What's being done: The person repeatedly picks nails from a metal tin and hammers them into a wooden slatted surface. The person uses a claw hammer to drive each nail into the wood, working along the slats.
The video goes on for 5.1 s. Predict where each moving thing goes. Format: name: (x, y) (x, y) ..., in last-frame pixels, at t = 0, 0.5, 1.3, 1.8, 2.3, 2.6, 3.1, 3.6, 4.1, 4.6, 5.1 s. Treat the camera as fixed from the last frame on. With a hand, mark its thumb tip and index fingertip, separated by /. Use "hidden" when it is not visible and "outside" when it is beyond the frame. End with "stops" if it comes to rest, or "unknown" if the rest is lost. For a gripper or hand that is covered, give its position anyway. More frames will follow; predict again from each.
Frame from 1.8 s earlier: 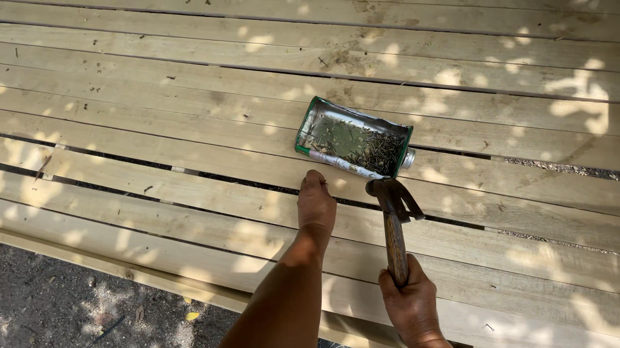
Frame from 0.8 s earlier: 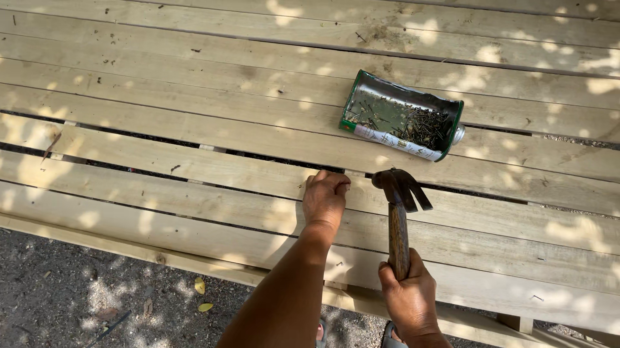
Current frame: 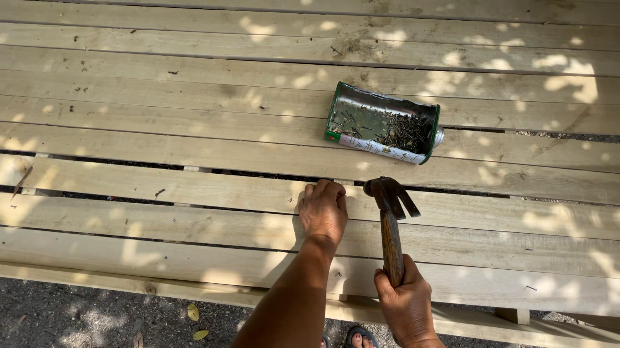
claw hammer with wooden handle: (389, 220) (388, 223) (369, 222) (370, 218) (378, 207) (374, 209) (369, 205) (366, 205) (373, 204) (394, 190) (362, 163)
green cut-open metal tin of nails: (383, 124) (383, 124) (383, 124) (383, 124) (383, 124) (383, 124) (383, 124) (383, 124) (383, 124) (385, 125) (319, 101)
left hand: (342, 197)/(343, 194) (345, 201)/(343, 202) (342, 197)/(340, 202) (346, 196)/(343, 199) (330, 200)/(331, 200) (329, 199)/(331, 199) (324, 202)/(330, 200) (325, 200)/(328, 199) (333, 186)/(336, 185) (356, 162)/(363, 155) (310, 146)/(312, 146)
right hand: (378, 271)/(384, 273) (379, 277)/(386, 280) (371, 273)/(378, 274) (376, 269)/(383, 269) (377, 258)/(384, 255) (379, 260)/(386, 258) (377, 256)/(385, 256) (374, 257)/(380, 255) (373, 254)/(381, 254) (380, 237)/(387, 239) (351, 208)/(357, 211)

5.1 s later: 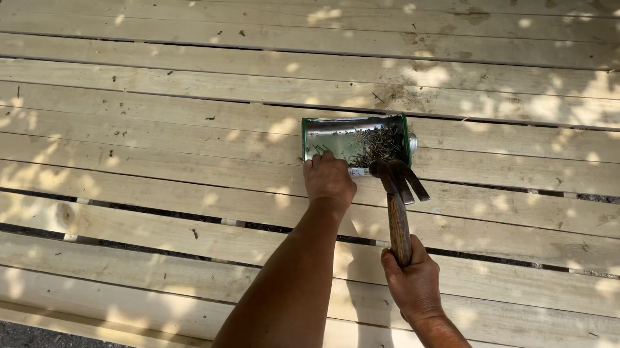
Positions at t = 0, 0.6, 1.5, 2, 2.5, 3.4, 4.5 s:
claw hammer with wooden handle: (396, 205) (384, 191) (393, 201) (422, 216) (429, 227) (419, 231) (413, 228)
green cut-open metal tin of nails: (356, 144) (344, 147) (338, 137) (336, 133) stops
left hand: (341, 181)/(342, 180) (361, 161)/(352, 148) (327, 143)/(326, 123) (364, 175)/(369, 167) (375, 208)/(377, 206) (379, 211)/(380, 212) (366, 211)/(369, 214)
right hand: (384, 252)/(390, 255) (372, 234)/(381, 228) (382, 246)/(392, 250) (408, 264)/(415, 264) (417, 276)/(425, 279) (412, 283)/(419, 287) (410, 276)/(420, 283)

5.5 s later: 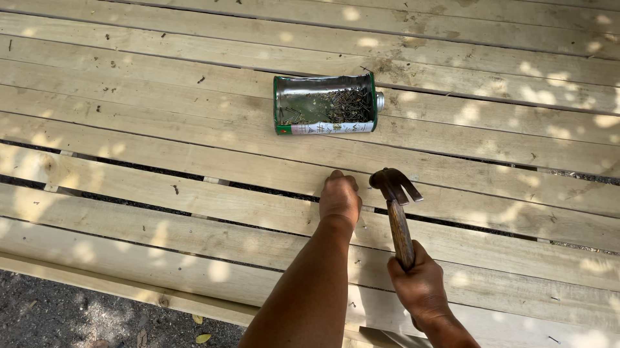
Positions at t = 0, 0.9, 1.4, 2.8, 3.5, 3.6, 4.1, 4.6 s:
claw hammer with wooden handle: (396, 211) (386, 181) (383, 169) (398, 176) (373, 162) (363, 156) (341, 115) (346, 127)
green cut-open metal tin of nails: (325, 104) (329, 107) (330, 119) (327, 113) (324, 105) (314, 101) (276, 93) (266, 98)
left hand: (351, 200)/(353, 191) (338, 150)/(348, 138) (353, 137)/(338, 121) (351, 129)/(351, 129) (327, 128)/(333, 114) (317, 122)/(321, 108) (285, 108)/(283, 97) (276, 103)/(274, 88)
right hand: (391, 256)/(395, 255) (369, 232)/(374, 231) (365, 213)/(372, 213) (375, 220)/(380, 222) (356, 201)/(362, 206) (350, 196)/(357, 201) (330, 160)/(339, 164) (336, 172)/(346, 176)

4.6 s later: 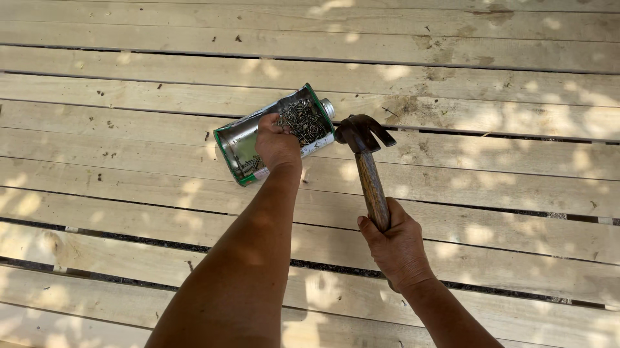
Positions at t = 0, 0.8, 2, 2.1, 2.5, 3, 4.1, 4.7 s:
claw hammer with wooden handle: (366, 166) (431, 199) (436, 215) (434, 214) (431, 214) (436, 215) (418, 222) (423, 216)
left hand: (285, 134)/(282, 118) (380, 192)/(381, 192) (386, 203)/(389, 202) (386, 202)/(388, 202) (387, 204)/(389, 206) (390, 199)/(391, 199) (386, 199)/(388, 197) (371, 204)/(375, 200)
right hand: (359, 217)/(369, 220) (417, 247)/(426, 252) (422, 264)/(431, 269) (421, 264)/(428, 269) (419, 262)/(425, 266) (423, 264)/(430, 271) (425, 270)/(435, 274) (420, 268)/(428, 270)

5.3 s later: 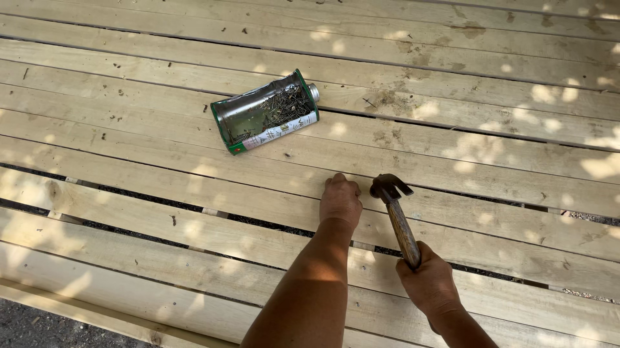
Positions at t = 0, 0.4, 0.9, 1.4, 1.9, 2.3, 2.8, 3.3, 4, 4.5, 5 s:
claw hammer with wooden handle: (396, 215) (395, 216) (396, 206) (397, 199) (385, 174) (384, 155) (374, 151) (379, 153) (430, 187) (424, 197) (417, 196)
green cut-open metal tin of nails: (265, 112) (265, 112) (265, 112) (265, 112) (269, 118) (271, 129) (273, 134) (273, 133) (264, 116) stops
left hand: (354, 198)/(358, 197) (352, 198)/(357, 197) (351, 200)/(357, 198) (351, 204)/(356, 200) (315, 148)/(322, 138) (303, 140)/(300, 130) (300, 135)/(304, 134) (286, 134)/(289, 123) (368, 169)/(370, 167) (372, 167)/(372, 167) (376, 174)/(376, 173)
right hand: (397, 257)/(402, 257) (395, 256)/(401, 259) (398, 257)/(401, 252) (386, 248)/(391, 246) (371, 221)/(376, 217) (366, 198)/(371, 199) (358, 191)/(364, 190) (361, 196)/(366, 201) (407, 230)/(412, 233) (405, 240)/(410, 244) (401, 241)/(407, 246)

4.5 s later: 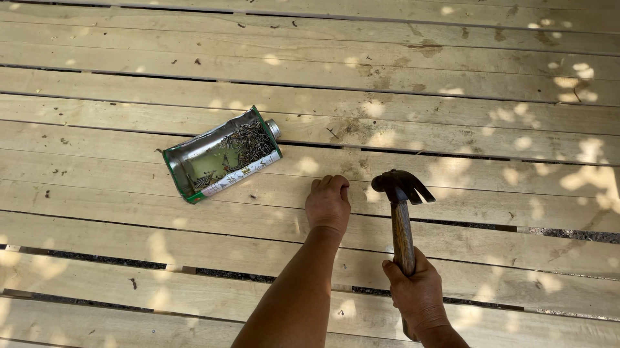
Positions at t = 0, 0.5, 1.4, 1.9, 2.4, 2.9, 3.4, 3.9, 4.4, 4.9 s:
claw hammer with wooden handle: (400, 216) (393, 215) (377, 217) (394, 216) (378, 219) (372, 211) (382, 206) (382, 256) (379, 252) (387, 240)
left hand: (346, 187)/(346, 187) (351, 193)/(351, 193) (347, 194)/(350, 191) (335, 200)/(339, 201) (335, 200)/(338, 200) (333, 201)/(337, 201) (332, 201)/(336, 199) (329, 204)/(334, 199) stops
right hand: (385, 262)/(391, 265) (381, 263)/(388, 267) (377, 265)/(386, 270) (377, 255)/(385, 256) (370, 260)/(376, 265) (375, 262)/(381, 264) (375, 253)/(380, 254) (387, 305)/(395, 291) (384, 300)/(391, 288) (384, 293)/(389, 283)

